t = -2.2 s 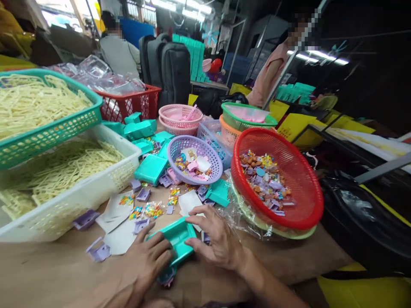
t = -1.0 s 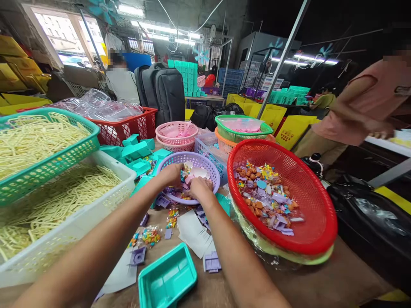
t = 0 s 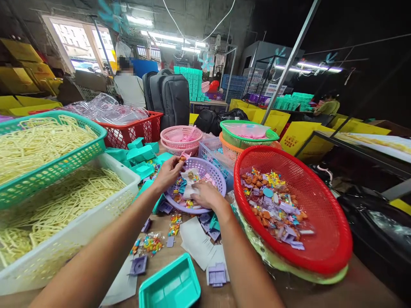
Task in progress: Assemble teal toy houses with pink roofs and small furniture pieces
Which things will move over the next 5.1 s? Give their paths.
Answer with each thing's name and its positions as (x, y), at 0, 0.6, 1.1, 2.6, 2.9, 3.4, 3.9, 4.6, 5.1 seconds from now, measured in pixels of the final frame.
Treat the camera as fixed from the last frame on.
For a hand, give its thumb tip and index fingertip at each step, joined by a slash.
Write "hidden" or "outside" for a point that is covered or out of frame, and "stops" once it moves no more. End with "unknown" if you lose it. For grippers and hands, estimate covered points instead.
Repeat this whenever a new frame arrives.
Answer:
teal toy house body: (170, 287) (170, 287) (170, 287) outside outside (173, 306) outside outside outside
small brown toy figure: hidden hidden (201, 178) (183, 297) (186, 292) (194, 301) outside (268, 306) (166, 303)
clear plastic window piece: hidden hidden hidden hidden hidden hidden hidden (288, 215) (206, 304)
left hand: (185, 160)/(185, 163) (194, 179)/(189, 182) (200, 177)/(199, 165) (188, 286)/(182, 290) (186, 279)/(186, 281) (191, 286)/(185, 281) (207, 290)/(197, 291) (275, 287)/(254, 283) (170, 287)/(160, 290)
right hand: (193, 195)/(192, 187) (190, 185)/(198, 177) (201, 181)/(203, 173) outside outside/(193, 300) (187, 303)/(191, 303) (287, 228)/(269, 224) (285, 212)/(287, 217) outside/(198, 290)

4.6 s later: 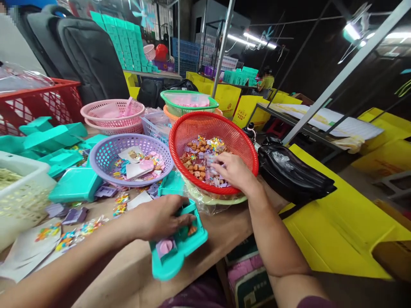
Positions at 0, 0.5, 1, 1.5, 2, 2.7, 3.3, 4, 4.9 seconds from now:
teal toy house body: (178, 242) (78, 294) (84, 293) (97, 287) (99, 286) (93, 292) (96, 290) (107, 289) (119, 276)
small brown toy figure: (191, 230) (100, 268) (100, 270) (107, 267) (108, 266) (99, 272) (104, 268) (117, 270) (126, 257)
clear plastic window piece: (215, 167) (150, 252) (125, 246) (125, 245) (122, 248) (89, 282) (103, 263) (133, 244) (139, 239)
left hand: (195, 216)/(185, 221) (100, 254)/(95, 262) (96, 262)/(89, 273) (102, 265)/(100, 268) (103, 265)/(97, 269) (87, 292)/(96, 278) (102, 279)/(108, 267) (113, 267)/(120, 261) (121, 254)/(121, 258)
right hand: (212, 165)/(215, 168) (150, 262)/(141, 246) (133, 263)/(122, 238) (116, 240)/(122, 245) (115, 243)/(120, 250) (81, 303)/(99, 268) (111, 267)/(99, 248) (140, 243)/(132, 234) (139, 238)/(136, 232)

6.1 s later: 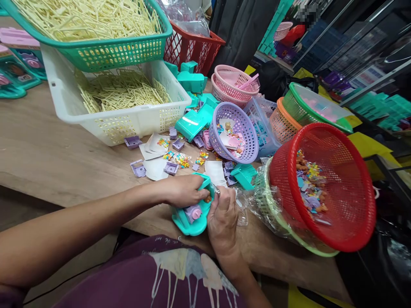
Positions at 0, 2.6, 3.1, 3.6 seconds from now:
teal toy house body: (193, 208) hidden hidden (190, 188)

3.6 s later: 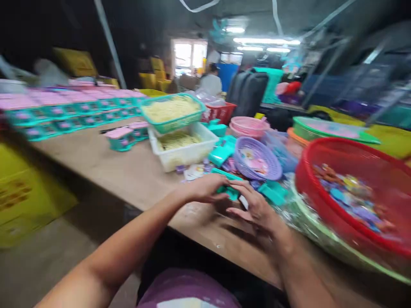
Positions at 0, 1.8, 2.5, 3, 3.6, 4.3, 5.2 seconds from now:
right hand: (229, 211)/(228, 190) (192, 140)/(194, 140) (193, 129)/(192, 129) (191, 134)/(193, 134) (193, 130)/(194, 134) (192, 141)/(195, 141) (190, 126)/(190, 127)

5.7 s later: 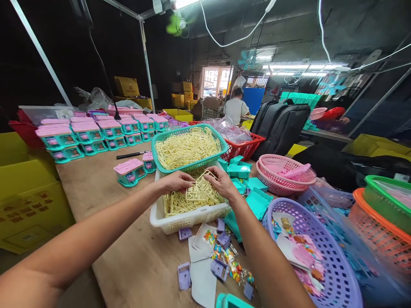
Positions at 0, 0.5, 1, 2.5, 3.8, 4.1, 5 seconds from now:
pale yellow plastic parts frames: (199, 188) (215, 174) (216, 175) (255, 258) outside outside outside
printed sticker sheet: hidden hidden hidden hidden outside outside (288, 300)
left hand: (197, 187)/(196, 184) (210, 175)/(209, 176) (222, 180)/(215, 183) (246, 254)/(261, 259) (269, 294)/(271, 298) outside/(265, 303) (295, 299)/(290, 305)
right hand: (204, 175)/(205, 173) (223, 161)/(220, 168) (219, 162)/(218, 164) (263, 237)/(261, 236) outside outside outside

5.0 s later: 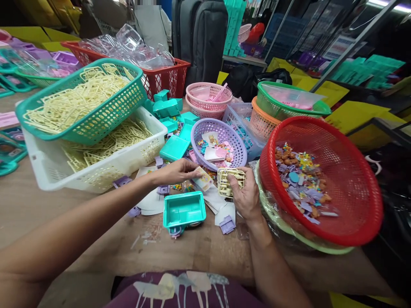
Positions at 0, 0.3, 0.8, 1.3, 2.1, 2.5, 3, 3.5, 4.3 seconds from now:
teal toy house body: (184, 211) (184, 211) (184, 211) (184, 211) (195, 212) (194, 223) (192, 219) (188, 218) (190, 215)
pale yellow plastic parts frames: (230, 182) (223, 183) (217, 181) (217, 179) (213, 190) (203, 206) (199, 204) (213, 182) (189, 208)
printed sticker sheet: (203, 180) (207, 192) (212, 199) (214, 191) (209, 192) (197, 200) (198, 195) hidden hidden
small bag of colorful beads: hidden hidden hidden (180, 185) (182, 203) (184, 215) hidden hidden hidden
left hand: (205, 176)/(205, 182) (206, 185)/(208, 187) (220, 185)/(219, 178) (178, 189)/(181, 182) (191, 230)/(189, 221) (194, 216)/(187, 207) (187, 211)/(197, 193) (193, 241)/(195, 197) (182, 234)/(189, 216)
right hand: (231, 176)/(234, 169) (226, 177)/(224, 174) (217, 181)/(212, 179) (218, 177)/(216, 174) (214, 180)/(215, 178) (208, 186)/(203, 185) (206, 193)/(202, 179) (216, 193)/(212, 189) (196, 207)/(199, 210)

